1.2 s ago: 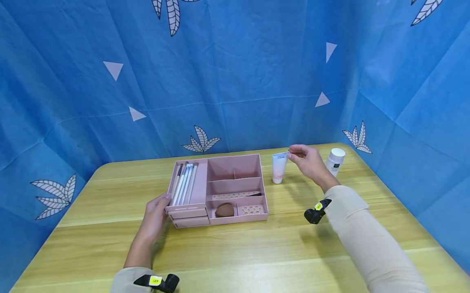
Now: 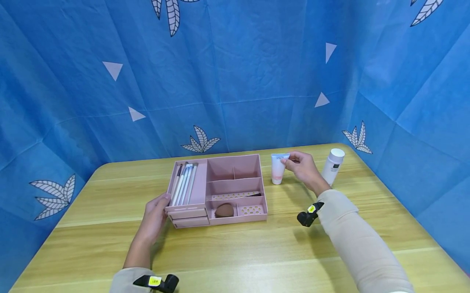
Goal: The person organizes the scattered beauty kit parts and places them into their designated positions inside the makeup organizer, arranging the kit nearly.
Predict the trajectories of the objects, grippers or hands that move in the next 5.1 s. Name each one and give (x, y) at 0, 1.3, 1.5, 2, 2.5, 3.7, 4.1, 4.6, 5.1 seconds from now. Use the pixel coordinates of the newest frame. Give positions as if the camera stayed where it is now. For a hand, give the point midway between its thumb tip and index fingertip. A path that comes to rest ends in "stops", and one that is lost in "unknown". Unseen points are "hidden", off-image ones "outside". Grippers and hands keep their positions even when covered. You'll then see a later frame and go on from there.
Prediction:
white and pink cosmetic tube: (278, 168) (268, 149) (261, 150) (244, 154) (231, 156) (218, 170) stops
right hand: (283, 159) (273, 138) (266, 139) (249, 144) (236, 147) (222, 165) (220, 167) (221, 168) (233, 160)

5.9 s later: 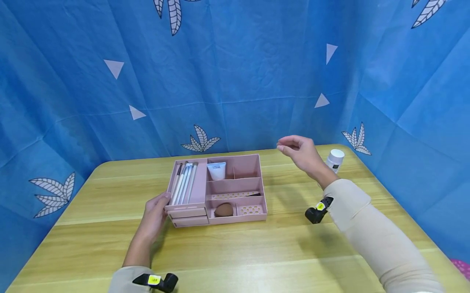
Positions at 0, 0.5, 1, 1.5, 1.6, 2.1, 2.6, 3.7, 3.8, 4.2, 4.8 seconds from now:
white cylindrical bottle: (333, 165) (333, 165) (333, 165) (333, 165) (333, 165) (330, 170) (329, 170) (309, 157) (305, 156) (287, 152) (256, 151)
right hand: (279, 144) (310, 135) (334, 138) (338, 151) (337, 153) (333, 157) (333, 157) (312, 143) (308, 141) (289, 137) (260, 136)

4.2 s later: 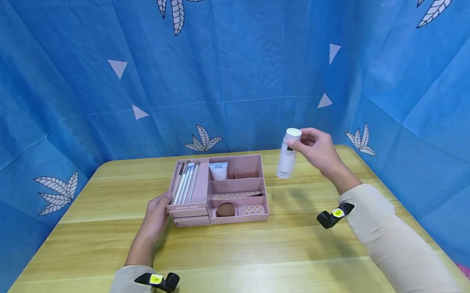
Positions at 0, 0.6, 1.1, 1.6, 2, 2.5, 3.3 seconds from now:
white cylindrical bottle: (289, 153) (258, 151) (245, 157) (242, 163) (242, 166) stops
right hand: (292, 138) (262, 137) (248, 144) (244, 153) (243, 157) (243, 160) (243, 161)

